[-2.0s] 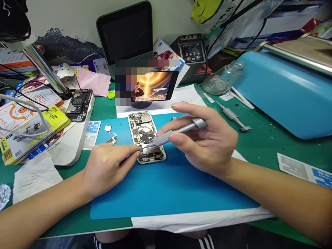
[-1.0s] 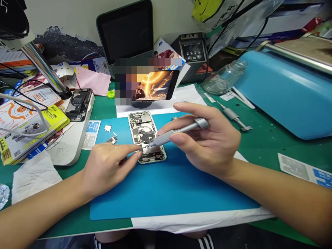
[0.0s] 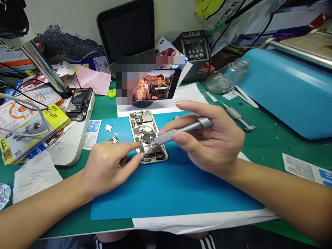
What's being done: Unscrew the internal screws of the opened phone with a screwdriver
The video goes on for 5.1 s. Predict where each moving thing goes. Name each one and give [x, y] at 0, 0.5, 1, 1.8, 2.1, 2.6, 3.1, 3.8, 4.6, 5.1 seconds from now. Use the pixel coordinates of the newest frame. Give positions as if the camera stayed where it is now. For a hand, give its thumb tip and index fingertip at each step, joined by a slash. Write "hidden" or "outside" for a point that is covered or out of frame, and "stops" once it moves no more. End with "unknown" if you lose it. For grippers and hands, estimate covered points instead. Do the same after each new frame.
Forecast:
silver precision screwdriver: [177, 133] [192, 120] [177, 132] [166, 141] [165, 142] [163, 144] [159, 147] [156, 147] [154, 151] [154, 150]
left hand: [142, 154]/[141, 148] [153, 187]/[154, 170] [158, 201]/[152, 167] [157, 198]/[153, 164] [157, 196]/[153, 165] [156, 196]/[152, 165] [157, 195]/[151, 166] [156, 191]/[151, 165] [154, 192]/[152, 166] [154, 192]/[149, 168]
right hand: [170, 137]/[182, 104] [186, 125]/[208, 97] [172, 139]/[200, 110] [160, 151]/[173, 129] [162, 151]/[172, 127] [160, 153]/[168, 132] [158, 155]/[161, 136] [154, 155]/[150, 137] [157, 155]/[148, 141] [155, 155]/[146, 139]

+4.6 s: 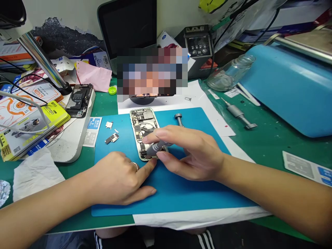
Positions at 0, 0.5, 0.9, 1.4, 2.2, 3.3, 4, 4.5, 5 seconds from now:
right hand: [159, 151]/[151, 137] [157, 152]/[149, 134] [158, 154]/[146, 140] [161, 153]/[147, 140] [161, 151]/[147, 140] [158, 153]/[147, 147] [155, 155]/[145, 148] [158, 155]/[148, 145] [155, 159]/[149, 147]

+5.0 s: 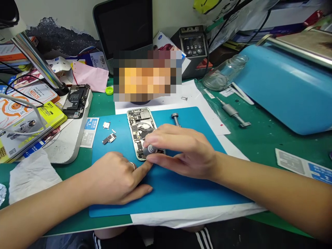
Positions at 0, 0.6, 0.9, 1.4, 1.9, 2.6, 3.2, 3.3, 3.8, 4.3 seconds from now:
silver precision screwdriver: [151, 149] [151, 150] [151, 149] [183, 130] [167, 125] [165, 130] [167, 123] stops
dark grey precision screwdriver: [177, 123] [177, 123] [177, 123] [177, 123] [177, 123] [177, 123] [184, 132] [187, 132] [189, 109] [185, 102]
left hand: [151, 186]/[148, 166] [151, 186]/[147, 166] [150, 187]/[148, 166] [150, 187]/[152, 162] stops
right hand: [151, 158]/[144, 147] [151, 156]/[146, 150] [156, 154]/[148, 148] [171, 137]/[201, 99] [169, 122]/[159, 124] [170, 129]/[161, 132] [175, 118]/[179, 119] [177, 117]/[177, 119] [182, 98]/[175, 96] [181, 98]/[174, 88]

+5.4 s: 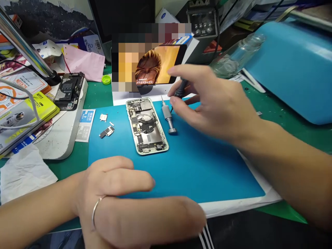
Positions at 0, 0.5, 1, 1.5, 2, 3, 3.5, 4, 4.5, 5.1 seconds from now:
dark grey precision screwdriver: [179, 92] [173, 100] [184, 86] hidden hidden hidden hidden hidden hidden hidden
right hand: [175, 101]/[165, 76] [175, 100]/[166, 69] [179, 95]/[179, 53] [178, 102]/[218, 38] unknown

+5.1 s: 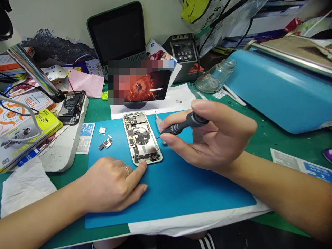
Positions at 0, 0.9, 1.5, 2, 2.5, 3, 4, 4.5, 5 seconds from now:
dark grey precision screwdriver: [179, 127] [179, 128] [174, 129] [174, 126] [177, 130] [176, 130] [169, 133] [160, 138] [156, 140]
right hand: [160, 137]/[197, 103] [161, 136]/[195, 108] [158, 139]/[185, 110] [160, 137]/[189, 105] [159, 140]/[191, 114] [158, 140]/[189, 112] [157, 144]/[182, 119] [153, 150]/[171, 121] [150, 151]/[164, 124]

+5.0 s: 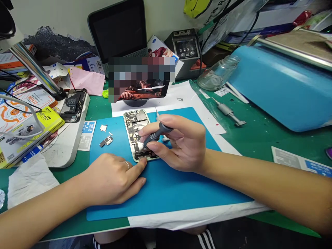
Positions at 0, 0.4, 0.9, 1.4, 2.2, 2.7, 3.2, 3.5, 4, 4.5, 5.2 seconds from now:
right hand: [149, 147]/[162, 120] [149, 146]/[161, 117] [152, 144]/[159, 115] [152, 142]/[159, 116] [152, 142]/[158, 114] [151, 143]/[158, 116] [152, 142]/[157, 117] [152, 143]/[158, 115] [151, 142]/[156, 116] [152, 144]/[162, 122] [151, 144]/[158, 117]

